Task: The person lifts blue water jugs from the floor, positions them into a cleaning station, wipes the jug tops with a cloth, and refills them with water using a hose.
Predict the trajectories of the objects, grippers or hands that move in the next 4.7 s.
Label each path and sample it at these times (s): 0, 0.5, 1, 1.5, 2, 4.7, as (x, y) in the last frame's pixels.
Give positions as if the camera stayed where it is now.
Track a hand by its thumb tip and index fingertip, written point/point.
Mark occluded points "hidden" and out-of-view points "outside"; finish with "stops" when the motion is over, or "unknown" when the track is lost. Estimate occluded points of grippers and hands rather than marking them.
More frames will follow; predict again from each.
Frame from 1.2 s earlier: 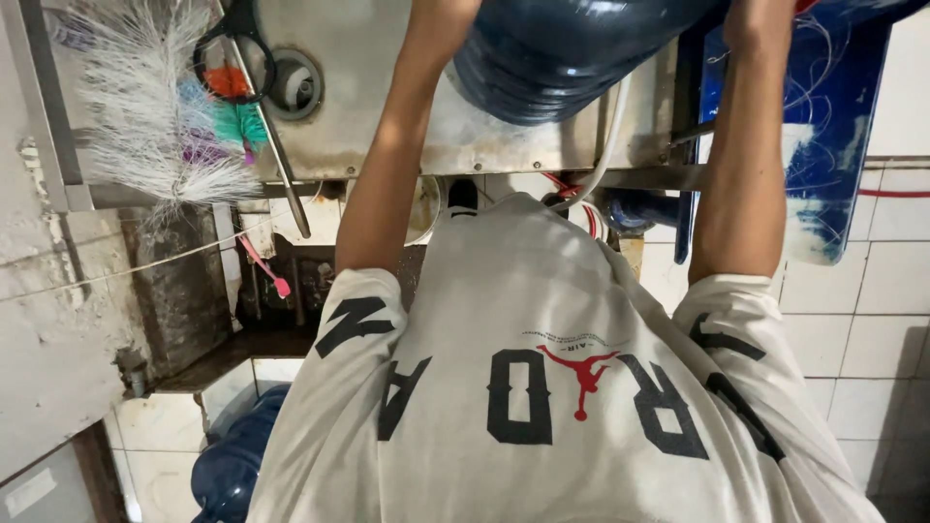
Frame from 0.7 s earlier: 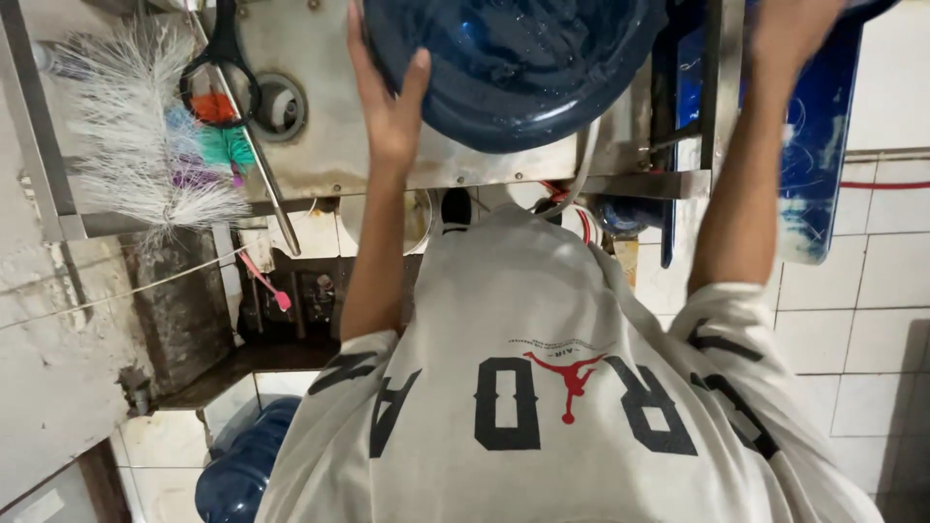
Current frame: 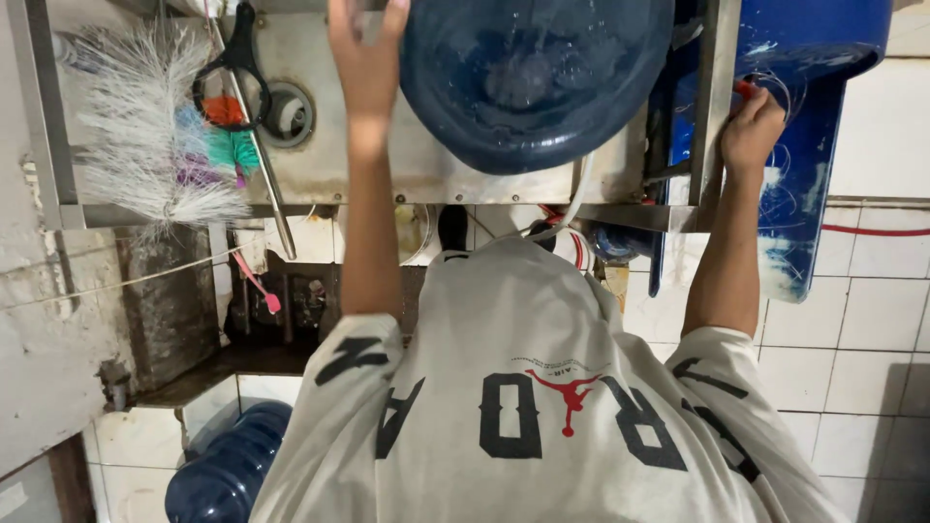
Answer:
blue water jug: (532, 73) (523, 65) (522, 58) (521, 42) (519, 67) hidden
white hose: (581, 186) (581, 186) (581, 186) (581, 186) (581, 186) (693, 286)
red valve handle: (744, 90) (747, 84) (748, 88) (757, 64) stops
left hand: (413, 14)/outside (431, 44)/outside (451, 43)/outside (469, 103)/(382, 41) (468, 104)/(378, 49) unknown
right hand: (767, 85)/(744, 78) (766, 85)/(744, 76) (750, 94)/(754, 78) (758, 57)/(762, 48) (606, 52)/(623, 32) (699, 298)/(668, 302)

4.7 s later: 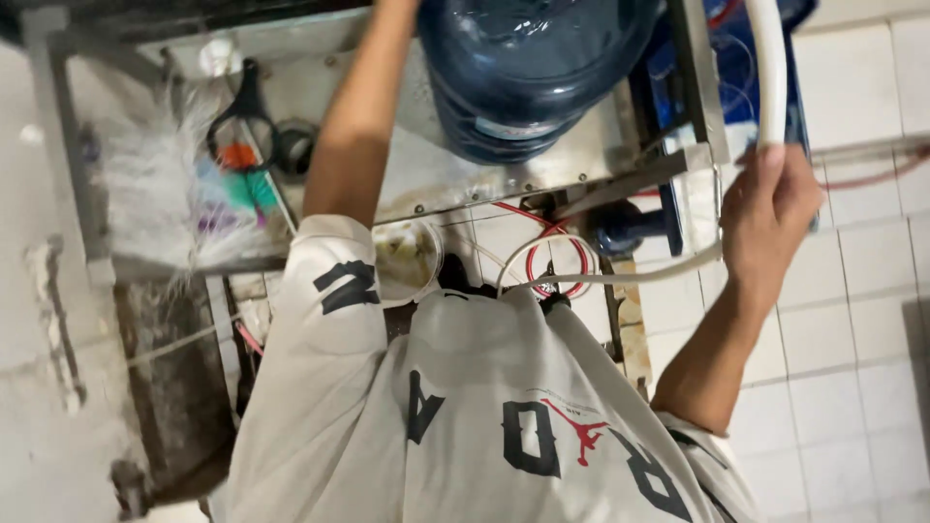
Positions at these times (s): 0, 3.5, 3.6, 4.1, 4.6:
blue water jug: hidden (548, 60) (546, 53) (559, 15) (578, 15)
white hose: (767, 138) (642, 130) stops
right hand: (778, 144)/(739, 175) (741, 15)/(725, 16) (733, 14)/(725, 13) outside (694, 71)/(686, 42)

